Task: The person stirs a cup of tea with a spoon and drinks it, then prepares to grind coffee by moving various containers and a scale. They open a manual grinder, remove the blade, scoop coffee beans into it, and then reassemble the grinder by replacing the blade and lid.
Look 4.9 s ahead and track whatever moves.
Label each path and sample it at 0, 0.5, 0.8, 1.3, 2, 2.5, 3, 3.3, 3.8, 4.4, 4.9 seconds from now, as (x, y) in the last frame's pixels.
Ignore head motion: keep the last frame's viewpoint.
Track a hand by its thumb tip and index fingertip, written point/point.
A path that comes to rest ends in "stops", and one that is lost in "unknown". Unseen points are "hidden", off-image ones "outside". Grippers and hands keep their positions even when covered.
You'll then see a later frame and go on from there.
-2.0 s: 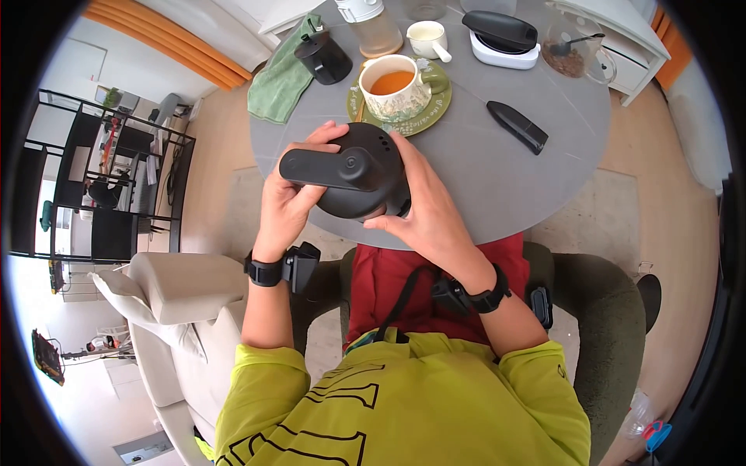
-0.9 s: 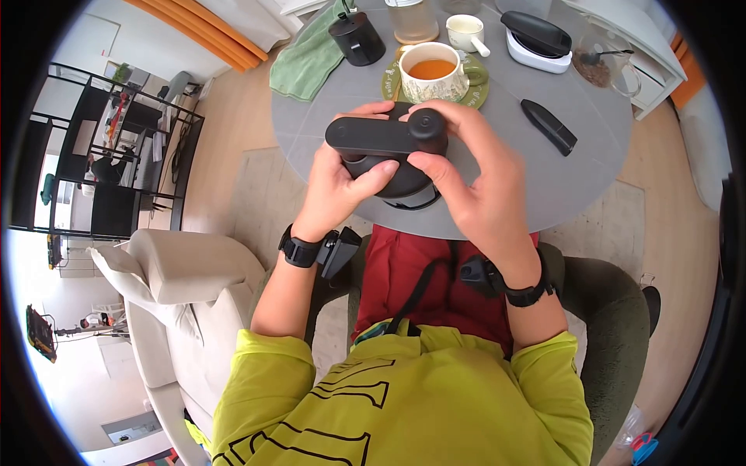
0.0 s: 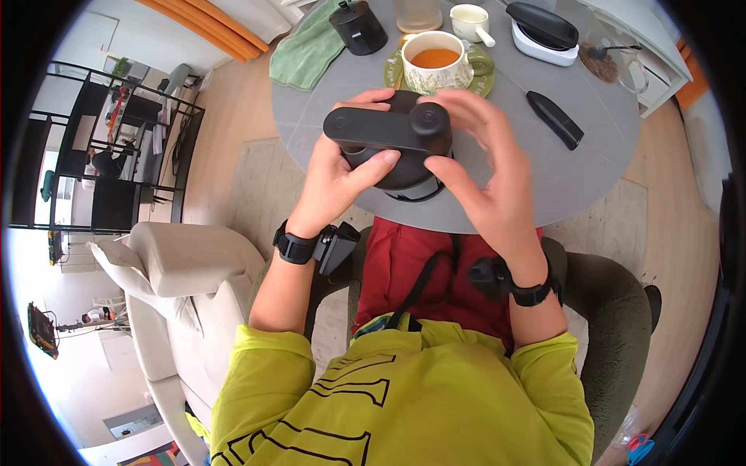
black grinder lid with crank handle: (390, 137) (392, 138) (393, 138) (401, 137) (359, 103) (304, 92) (326, 72) stops
dark translucent grinder bowl: (411, 189) (417, 190) (417, 191) (421, 187) (410, 162) hidden hidden hidden (401, 146) (417, 147) (418, 148)
left hand: (396, 156)/(388, 111) (395, 157)/(387, 109) (392, 156)/(385, 109) (382, 155)/(379, 107) (303, 114)/(306, 81) (287, 90)/(280, 81) (317, 72)/(303, 69) (320, 76)/(304, 66) (322, 93)/(315, 67) (396, 152)/(405, 135) (398, 157)/(411, 134)
right hand: (432, 152)/(443, 99) (446, 147)/(436, 92) (438, 154)/(431, 94) (409, 204)/(450, 112) (406, 200)/(448, 113) unknown

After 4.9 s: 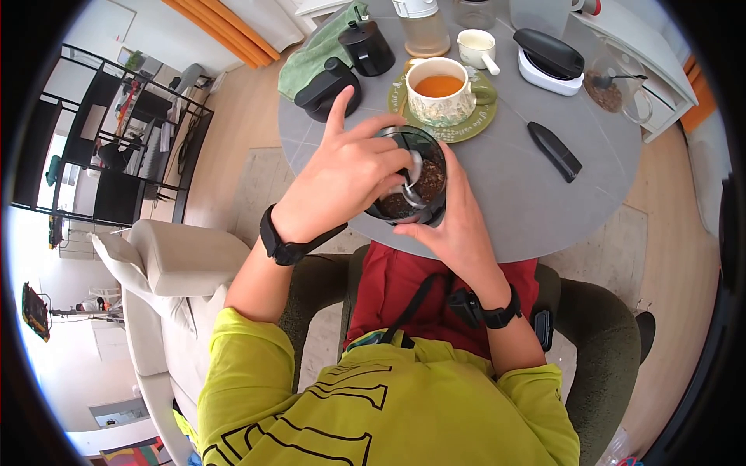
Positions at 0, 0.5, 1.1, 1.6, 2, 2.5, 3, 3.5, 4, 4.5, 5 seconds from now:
dark translucent grinder bowl: (414, 178) (412, 179) (404, 177) (401, 176) (399, 175) (397, 174) (400, 176) (404, 177) (407, 188) (414, 194) (426, 196)
metal grinder blade with black shaft: (409, 182) (413, 182) (403, 171) (395, 165) (315, 115) (337, 135) stops
left hand: (394, 187)/(408, 165) (391, 185)/(403, 168) (384, 170)/(390, 155) (375, 161)/(379, 147) (295, 116)/(293, 103) (326, 134)/(325, 122) (332, 204)/(327, 148) (336, 221)/(328, 152) (337, 239)/(339, 163) (340, 242)/(343, 166) (336, 236)/(343, 163)

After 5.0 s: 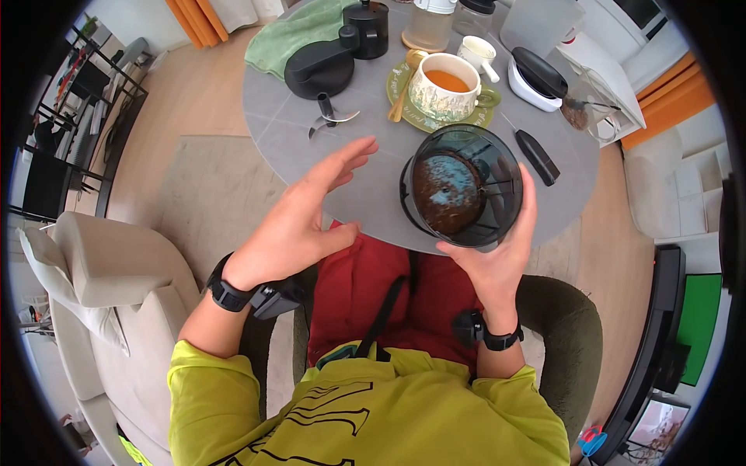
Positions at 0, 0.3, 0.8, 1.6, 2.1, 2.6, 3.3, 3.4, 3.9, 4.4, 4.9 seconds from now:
dark translucent grinder bowl: (464, 186) (449, 195) (447, 194) (460, 194) (429, 177) (429, 164) (430, 166) (431, 168) (442, 171) (444, 168) (434, 165)
metal grinder blade with black shaft: (329, 115) (329, 115) (329, 115) (329, 115) (329, 115) (329, 115) (398, 101) (431, 132) (441, 168) (430, 173) (429, 175)
left hand: (346, 228)/(372, 139) (346, 230)/(377, 146) (368, 237)/(388, 154) (363, 229)/(380, 151) (321, 159)/(312, 96) (309, 116)/(308, 81) (385, 84)/(386, 55) (423, 117)/(425, 89) (433, 159)/(443, 142) (419, 173)/(432, 152) (315, 83)/(281, 44)
right hand: (423, 260)/(507, 167) (428, 258)/(510, 167) (415, 263)/(504, 163) (436, 260)/(520, 162) (415, 234)/(484, 147) (410, 215)/(481, 136) (412, 216)/(479, 140) (414, 216)/(481, 139) (413, 219)/(478, 138) (413, 220)/(478, 140) (417, 219)/(487, 139)

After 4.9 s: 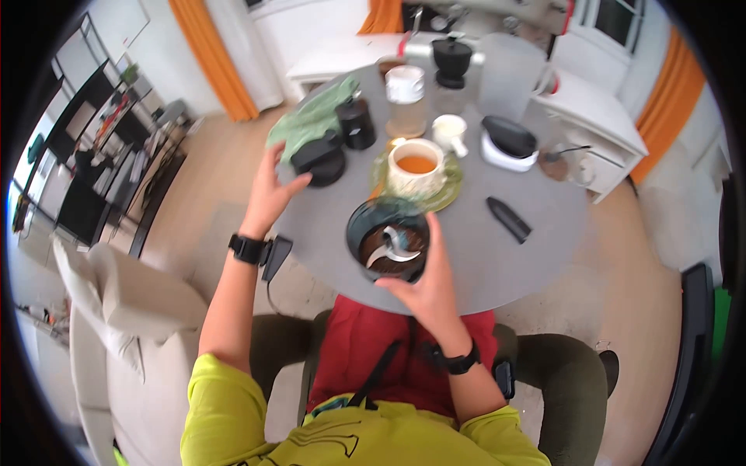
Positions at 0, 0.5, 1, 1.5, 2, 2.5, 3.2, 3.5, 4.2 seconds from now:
black grinder lid with crank handle: (319, 160) (316, 160) (316, 153) (386, 226) (392, 238) (390, 234) (388, 221) (393, 234) (394, 231)
dark translucent grinder bowl: (388, 239) (388, 240) (387, 240) (390, 268) (391, 274) (392, 272) (393, 268) (392, 275) hidden
left hand: (309, 177)/(285, 144) (308, 169)/(299, 152) (294, 163)/(287, 132) (366, 231)/(366, 197) (375, 243)/(375, 205) (373, 244)/(372, 205) (362, 231)/(358, 196) (371, 240)/(369, 203) (379, 241)/(368, 209)

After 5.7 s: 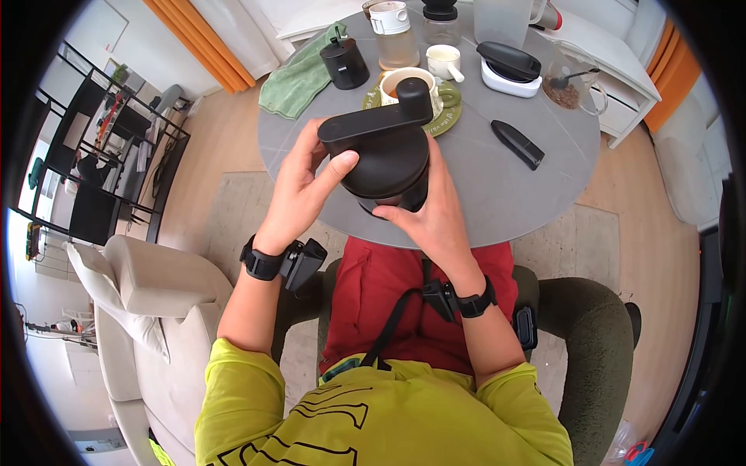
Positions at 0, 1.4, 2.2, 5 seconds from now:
left hand: (355, 156)/(349, 125) (350, 167)/(353, 120) (358, 163)/(348, 131) (371, 170)/(367, 127)

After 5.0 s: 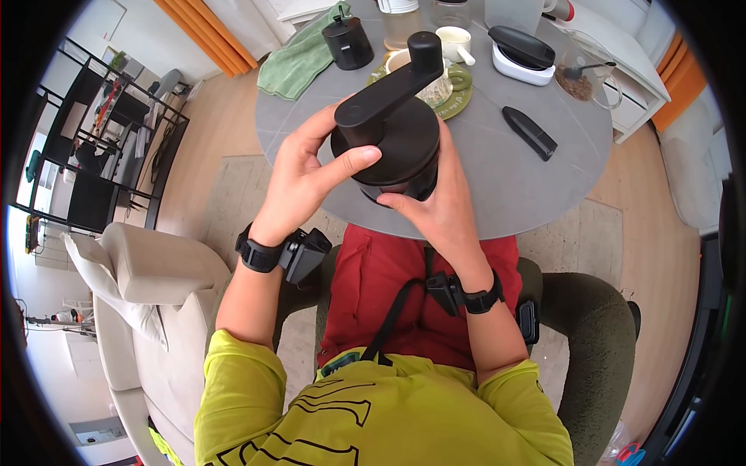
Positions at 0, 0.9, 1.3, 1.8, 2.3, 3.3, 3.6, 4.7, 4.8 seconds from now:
black grinder lid with crank handle: (388, 128) (382, 130) (382, 125) (385, 133) (384, 134) (362, 104) (380, 126) (377, 120) (369, 110)
dark translucent grinder bowl: hidden hidden (398, 188) (398, 190) (398, 190) (394, 171) (398, 186) (398, 185) (397, 178)
left hand: (376, 154)/(372, 107) (366, 157)/(353, 113) (353, 134)/(343, 99) (354, 141)/(350, 97) (352, 140)/(353, 109) (313, 103)/(327, 79) (343, 128)/(342, 98) (345, 124)/(335, 95) (335, 120)/(327, 87)

